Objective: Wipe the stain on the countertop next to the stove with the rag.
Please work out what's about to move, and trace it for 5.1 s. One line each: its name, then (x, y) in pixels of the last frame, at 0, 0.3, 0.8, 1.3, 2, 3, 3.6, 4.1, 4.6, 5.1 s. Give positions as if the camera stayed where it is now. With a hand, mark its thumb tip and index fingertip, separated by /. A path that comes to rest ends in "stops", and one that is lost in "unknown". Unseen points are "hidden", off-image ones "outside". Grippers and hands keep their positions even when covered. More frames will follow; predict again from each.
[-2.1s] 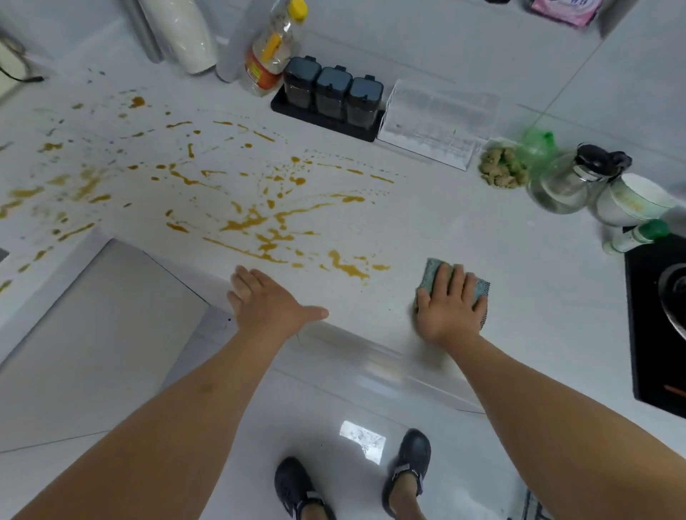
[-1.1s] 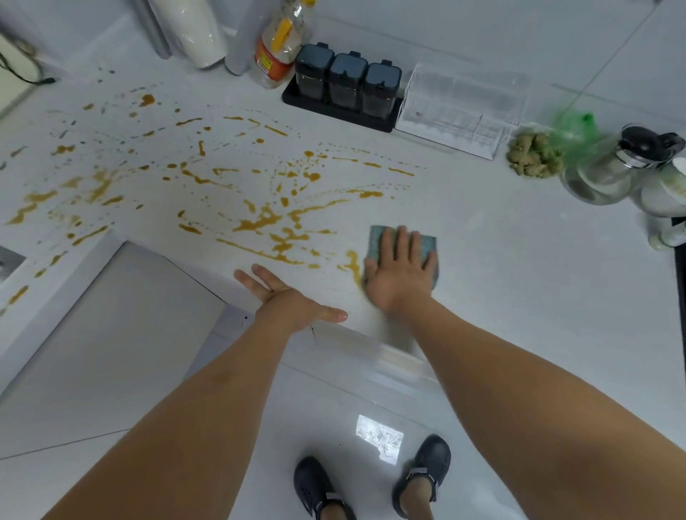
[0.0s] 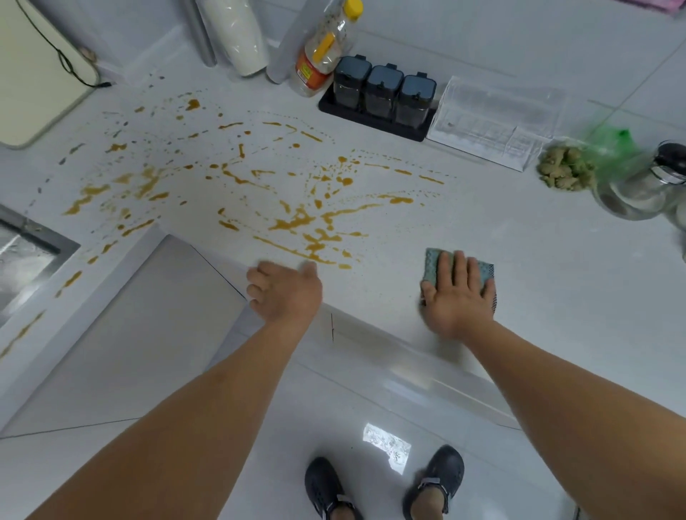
blue-green rag: (459, 277) (414, 264) (414, 250) (449, 275) (421, 280) (464, 276) (475, 287) (460, 319) (653, 343) (503, 270)
left hand: (314, 264)/(258, 267) (268, 257)/(248, 247) (317, 284)/(297, 290) (358, 306)/(326, 300) (307, 298)/(302, 281) (320, 287)/(308, 274) (323, 288)/(306, 274) (406, 305)/(396, 275) (472, 353)/(447, 275) (433, 300)/(390, 275)
right hand: (428, 281)/(448, 255) (381, 268)/(401, 241) (383, 252)/(400, 226) (417, 275)/(440, 253) (387, 283)/(409, 255) (434, 280)/(455, 256) (446, 292)/(464, 266) (436, 328)/(445, 294) (621, 336)/(644, 315) (476, 281)/(482, 250)

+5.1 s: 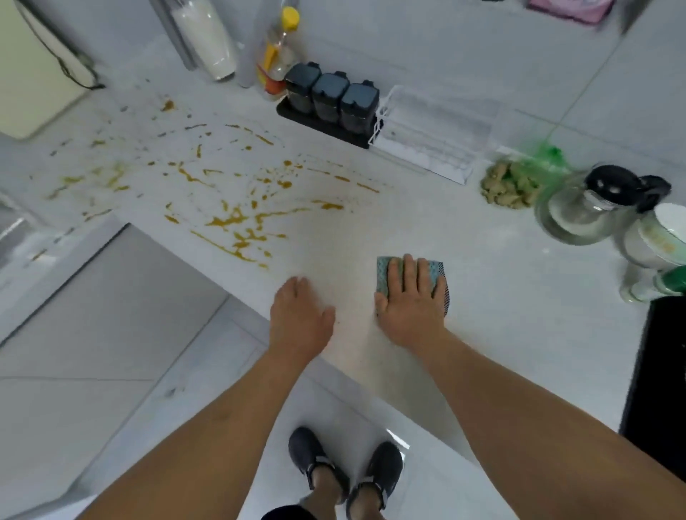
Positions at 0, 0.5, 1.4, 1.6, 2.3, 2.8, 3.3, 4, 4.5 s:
blue-green rag: (412, 282) (400, 228) (363, 191) (351, 221) (365, 207) (353, 223) (333, 243) (360, 229) (316, 253)
left hand: (331, 305)/(297, 277) (301, 279)/(226, 279) (335, 286)/(239, 282) stops
right hand: (381, 290)/(397, 260) (374, 240)/(386, 213) (341, 203)/(347, 178) (337, 240)/(331, 212) (348, 223)/(345, 196) (343, 239)/(331, 217) (328, 262)/(312, 242) (357, 245)/(341, 228) (313, 278)/(296, 254)

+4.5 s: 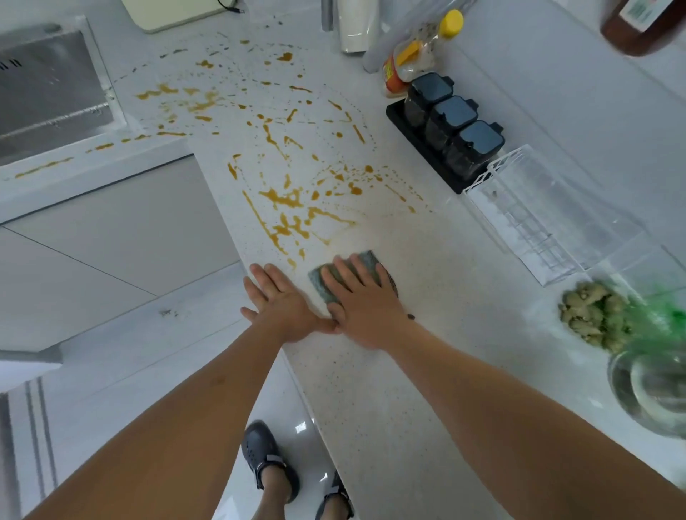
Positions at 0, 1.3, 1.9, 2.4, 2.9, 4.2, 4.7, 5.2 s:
blue-green rag: (350, 280) (361, 294) (315, 258) (356, 225) (322, 240) (391, 247) (440, 265) (288, 261)
left hand: (350, 329)/(264, 268) (307, 323)/(250, 253) (295, 325)/(243, 240) (292, 320)/(236, 241) (295, 322)/(245, 242) (293, 323)/(248, 238) (294, 324)/(246, 238) (284, 325)/(240, 237)
right hand: (334, 304)/(331, 270) (340, 309)/(343, 273) (288, 271)/(299, 237) (355, 230)/(360, 213) (304, 253)/(302, 227) (359, 244)/(387, 224) (411, 264)/(432, 240) (261, 279)/(263, 247)

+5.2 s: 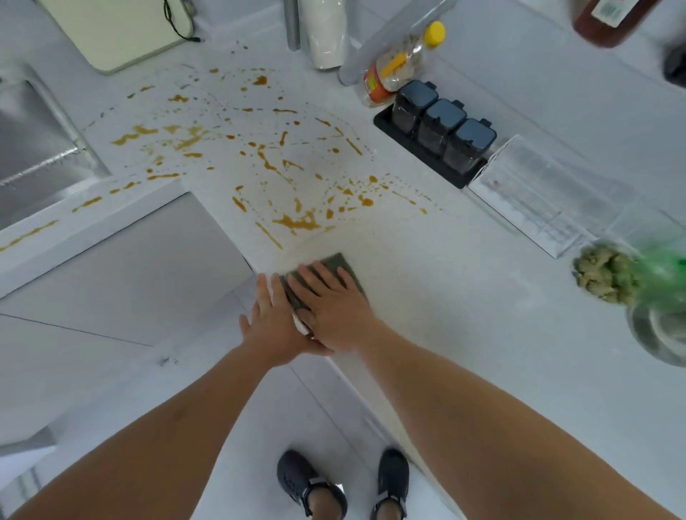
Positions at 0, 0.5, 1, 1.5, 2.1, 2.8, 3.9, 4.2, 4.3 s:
blue-green rag: (324, 284) (446, 268) (381, 289) (468, 252) (462, 240) (426, 199) (383, 224) (404, 209) (419, 197)
left hand: (340, 349)/(271, 270) (306, 308)/(252, 254) (301, 322)/(260, 271) (318, 305)/(253, 257) (319, 309)/(272, 281) (320, 305)/(270, 282) (318, 309)/(273, 282) (322, 294)/(278, 273) (346, 255)/(313, 257)
right hand: (302, 308)/(295, 276) (418, 266)/(440, 244) (358, 304)/(363, 273) (442, 248)/(465, 230) (437, 247)/(451, 221) (409, 206)/(424, 180) (415, 191)/(402, 186) (433, 173)/(415, 168) (437, 165)/(417, 163)

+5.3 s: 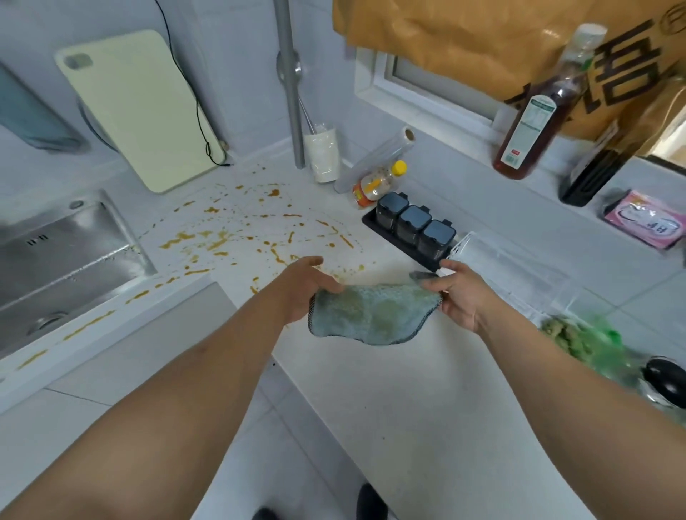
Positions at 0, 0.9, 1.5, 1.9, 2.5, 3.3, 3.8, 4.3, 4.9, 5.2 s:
blue-green rag: (374, 312) (391, 293) (395, 294) (396, 298) (377, 327) (398, 285) (405, 285) (349, 312) (334, 344) (429, 366)
left hand: (342, 295)/(333, 271) (361, 249)/(379, 289) (382, 277)/(393, 251) (293, 326)/(292, 325) (257, 342)/(257, 342) (281, 356)/(240, 310) (283, 357)/(241, 313) (285, 358)/(251, 330) (283, 357)/(256, 330) (286, 356)/(258, 328)
right hand: (421, 293)/(433, 263) (384, 250)/(378, 255) (395, 293)/(376, 269) (395, 302)/(396, 312) (369, 342)/(377, 321) (398, 299)/(401, 282) (399, 294)/(394, 282) (353, 329)/(341, 306) (329, 369)/(323, 345) (415, 382)/(426, 356)

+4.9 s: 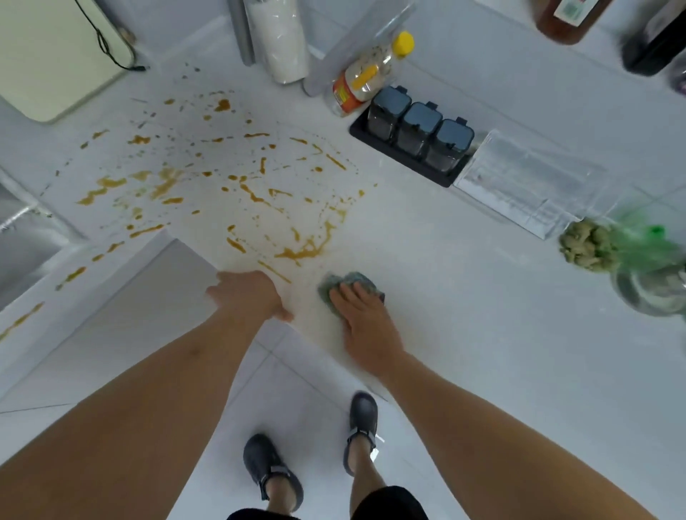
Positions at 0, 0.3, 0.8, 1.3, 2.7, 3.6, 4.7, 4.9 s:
blue-green rag: (350, 292) (461, 296) (327, 287) (301, 251) (363, 254) (384, 239) (348, 197) (306, 221)
left hand: (295, 319)/(251, 292) (298, 318)/(253, 289) (250, 285)/(210, 259) (261, 289)/(226, 277) (259, 287)/(222, 269) (259, 289)/(224, 275) (273, 291)/(225, 268) (277, 288)/(227, 272)
right hand: (351, 322)/(337, 295) (448, 316)/(455, 286) (329, 315)/(316, 278) (295, 281)/(289, 262) (359, 269)/(350, 245) (365, 265)/(375, 243) (337, 225)/(336, 203) (320, 246)/(297, 220)

